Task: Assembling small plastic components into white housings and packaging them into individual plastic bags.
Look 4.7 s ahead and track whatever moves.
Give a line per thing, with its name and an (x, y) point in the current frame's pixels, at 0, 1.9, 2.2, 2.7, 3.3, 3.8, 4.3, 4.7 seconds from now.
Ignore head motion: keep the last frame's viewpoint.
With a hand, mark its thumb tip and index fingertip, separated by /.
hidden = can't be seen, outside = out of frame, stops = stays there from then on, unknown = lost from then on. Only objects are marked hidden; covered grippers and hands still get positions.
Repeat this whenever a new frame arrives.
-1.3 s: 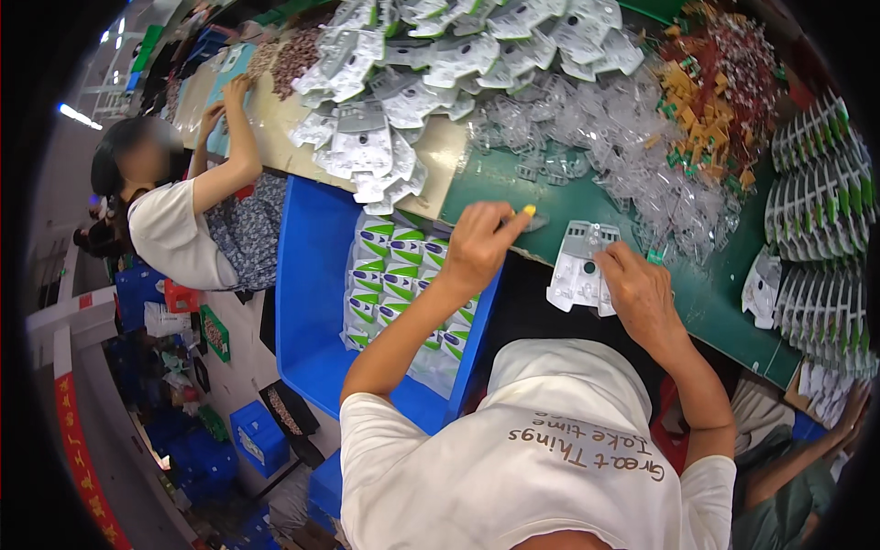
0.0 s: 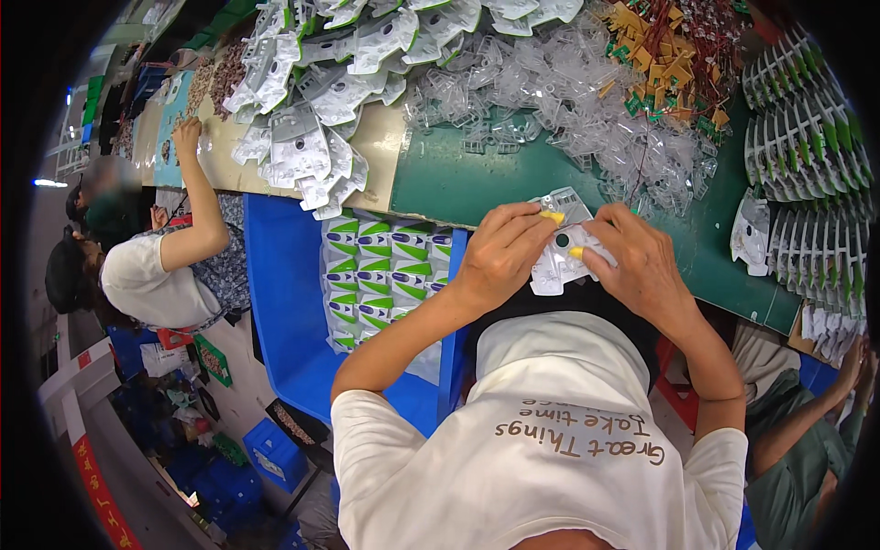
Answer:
white plastic housing: (564, 243) (756, 233) stops
green circuit board with wires: (629, 215) (629, 215) (629, 215) (643, 146) (632, 223) (627, 227) (620, 204) (643, 244)
left hand: (546, 241)/(554, 221) (589, 236)/(604, 225) (591, 234)/(602, 225) (595, 237)/(602, 227) (619, 223)/(621, 208) (618, 235)/(618, 211) (612, 176)/(612, 150) outside
right hand: (589, 252)/(594, 232) (757, 274)/(765, 270) (763, 279)/(773, 275) (648, 149)/(652, 142) (647, 238)/(647, 226) (637, 240)/(635, 228) (631, 211)/(631, 203) (646, 237)/(648, 231)

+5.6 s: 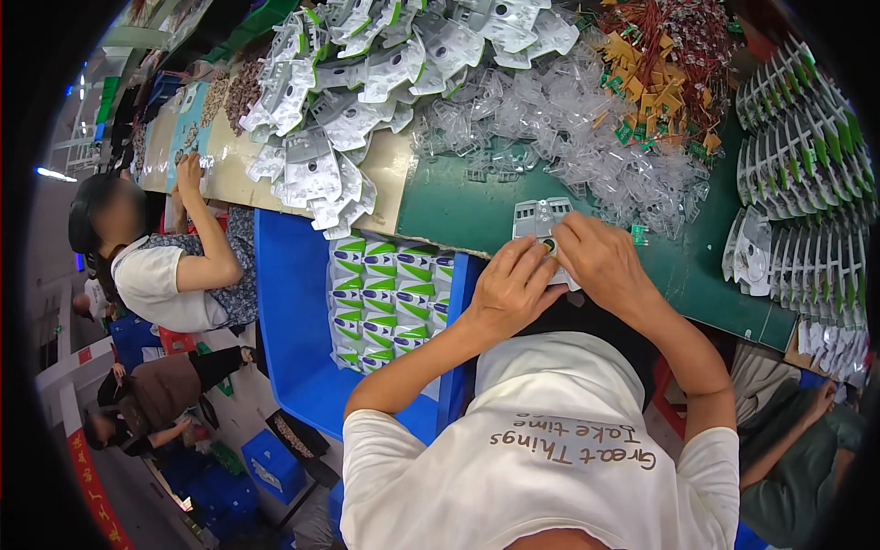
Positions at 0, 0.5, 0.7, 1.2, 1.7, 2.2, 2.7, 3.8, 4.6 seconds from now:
white plastic housing: (546, 243) (541, 248) (550, 255) (557, 263) (561, 264) (563, 264) (565, 264) (588, 272) (758, 253)
clear plastic piece: hidden (524, 163) (526, 165) (506, 228) (556, 239) (560, 239) (564, 236) (574, 241) (763, 229)
green circuit board with wires: (639, 235) (646, 251) (649, 257) hidden hidden hidden hidden (559, 299) (748, 259)
left hand: (557, 287)/(554, 259) (522, 178)/(523, 165) (519, 176)/(527, 162) (503, 233)/(503, 217) (533, 267)/(550, 246) (550, 265)/(557, 243) (553, 262)/(582, 222) (537, 244)/(554, 223) (580, 251)/(587, 238)
right hand: (566, 250)/(568, 242) (569, 255)/(562, 242) (580, 265)/(571, 249) (585, 266)/(576, 251) (586, 266)/(573, 247) (586, 259)/(591, 246) (595, 282)/(595, 260) (630, 295)/(639, 282) (757, 288)/(769, 284)

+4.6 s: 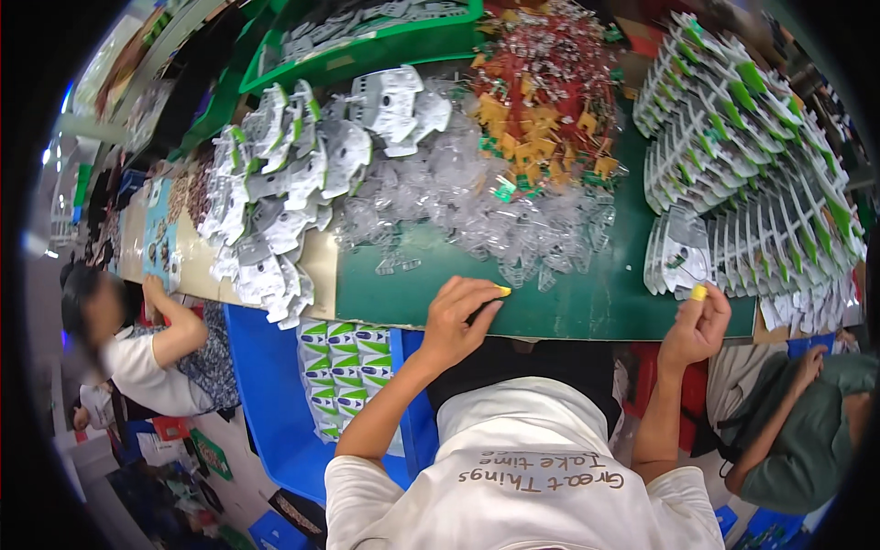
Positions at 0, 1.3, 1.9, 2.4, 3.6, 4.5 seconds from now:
white plastic housing: (259, 272) (259, 272) (259, 272) (259, 272) (325, 301) (455, 300)
white plastic housing: hidden hidden hidden hidden (293, 309) (255, 223)
green circuit board with wires: hidden (525, 293) (523, 298) (509, 310) (530, 315) hidden
left hand: (497, 305)/(499, 292) (509, 303)/(514, 279) (520, 304)/(516, 288) (499, 312)/(506, 294) (369, 314)/(357, 300) (437, 314)/(424, 298)
right hand: (691, 287)/(703, 279) (595, 270)/(584, 315) (541, 304)/(533, 293) (513, 312)/(510, 308) (529, 296)/(526, 291) (478, 298)/(473, 292)

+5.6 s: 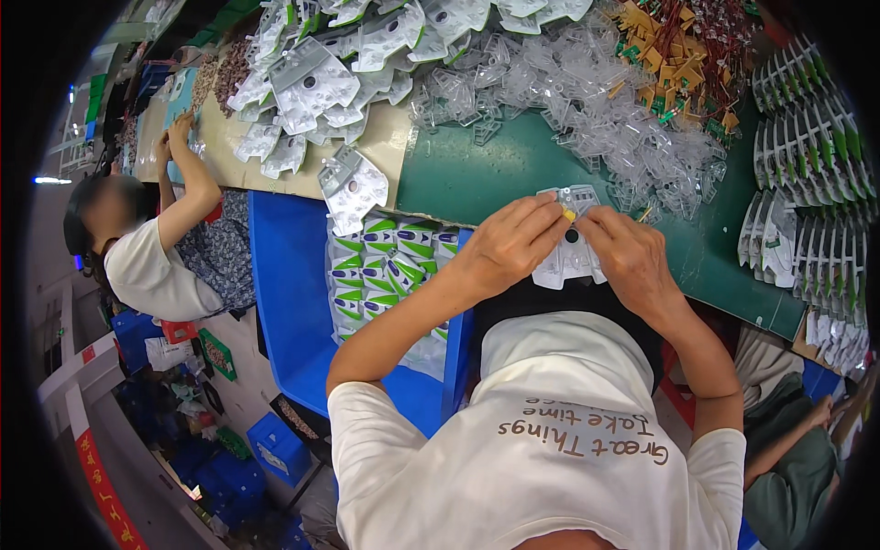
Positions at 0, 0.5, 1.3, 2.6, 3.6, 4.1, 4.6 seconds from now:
white plastic housing: (569, 236) (570, 237) (575, 235) (767, 237) (791, 245) stops
white plastic housing: hidden hidden hidden hidden (399, 262) (465, 279) (557, 210)
clear plastic piece: (567, 210) (567, 207) (571, 203) (774, 211) hidden hidden hidden
green circuit board with wires: (645, 214) (621, 230) (576, 259) (762, 244) (777, 247) (787, 248) (787, 248)
left hand: (547, 239)/(566, 215) (559, 235)/(566, 213) (559, 234)/(595, 190) (586, 265)/(603, 258) (417, 263)/(374, 263) (434, 284)/(455, 252) (537, 208)/(531, 165)
right hand: (597, 241)/(589, 223) (599, 244)/(602, 221) (608, 267)/(595, 248) (785, 286)/(795, 283) (679, 223)/(681, 202) (679, 159)/(681, 145) (703, 109)/(702, 94)

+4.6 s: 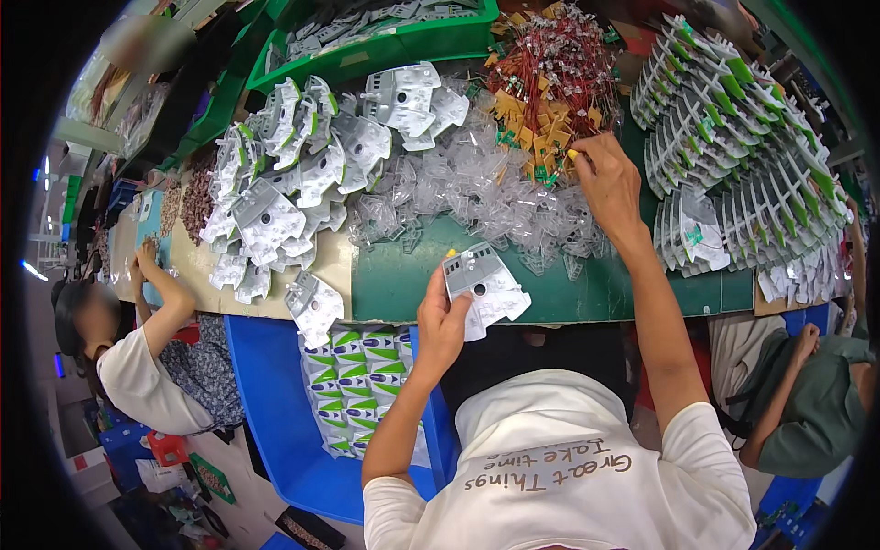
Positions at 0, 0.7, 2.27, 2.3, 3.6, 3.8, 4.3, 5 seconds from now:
clear plastic piece: hidden hidden hidden hidden (421, 278) (472, 279) (482, 279) (482, 275)
orange circuit board with wires: (568, 161) (598, 115) (526, 305) (521, 305) hidden hidden hidden hidden
left hand: (467, 293)/(455, 258) (489, 306)/(461, 265) (519, 307)/(516, 288) (516, 308)/(515, 289) (429, 298)/(424, 284) (456, 307)/(459, 291) (480, 306)/(480, 289) (481, 301)/(488, 268)
right hand: (585, 157)/(580, 145) (605, 76)/(596, 69) (534, 302)/(525, 295) (530, 305)/(521, 298) (520, 303)/(497, 283) (523, 307)/(497, 285) (510, 287)/(501, 280) (521, 303)/(513, 286)

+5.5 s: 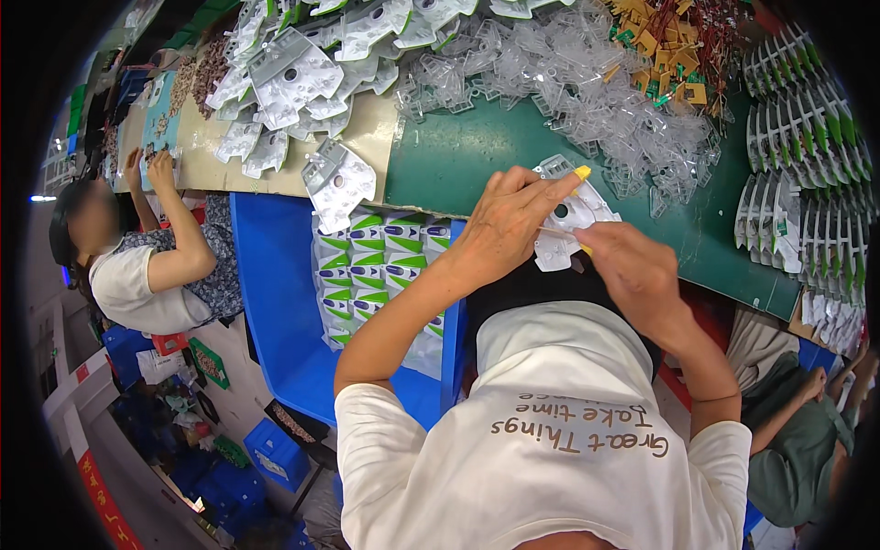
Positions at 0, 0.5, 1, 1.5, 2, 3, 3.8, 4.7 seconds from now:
white plastic housing: (564, 213) (568, 213) (716, 238) (781, 225) (798, 231) stops
clear plastic piece: (554, 176) (559, 177) (711, 200) (787, 199) hidden hidden hidden hidden
orange circuit board with wires: hidden (553, 233) (700, 252) (777, 227) (797, 233) stops
orange circuit board with wires: hidden hidden hidden hidden (692, 94) (697, 236) (671, 196) (641, 223)
left hand: (542, 218)/(582, 173) (543, 207)/(572, 173) outside unknown
right hand: (597, 251)/(582, 235) (614, 243)/(618, 221) (746, 286)/(759, 281) (797, 273)/(805, 271) (709, 136)/(712, 119) (713, 187)/(714, 176) (702, 242)/(701, 228) (651, 233)/(648, 220)

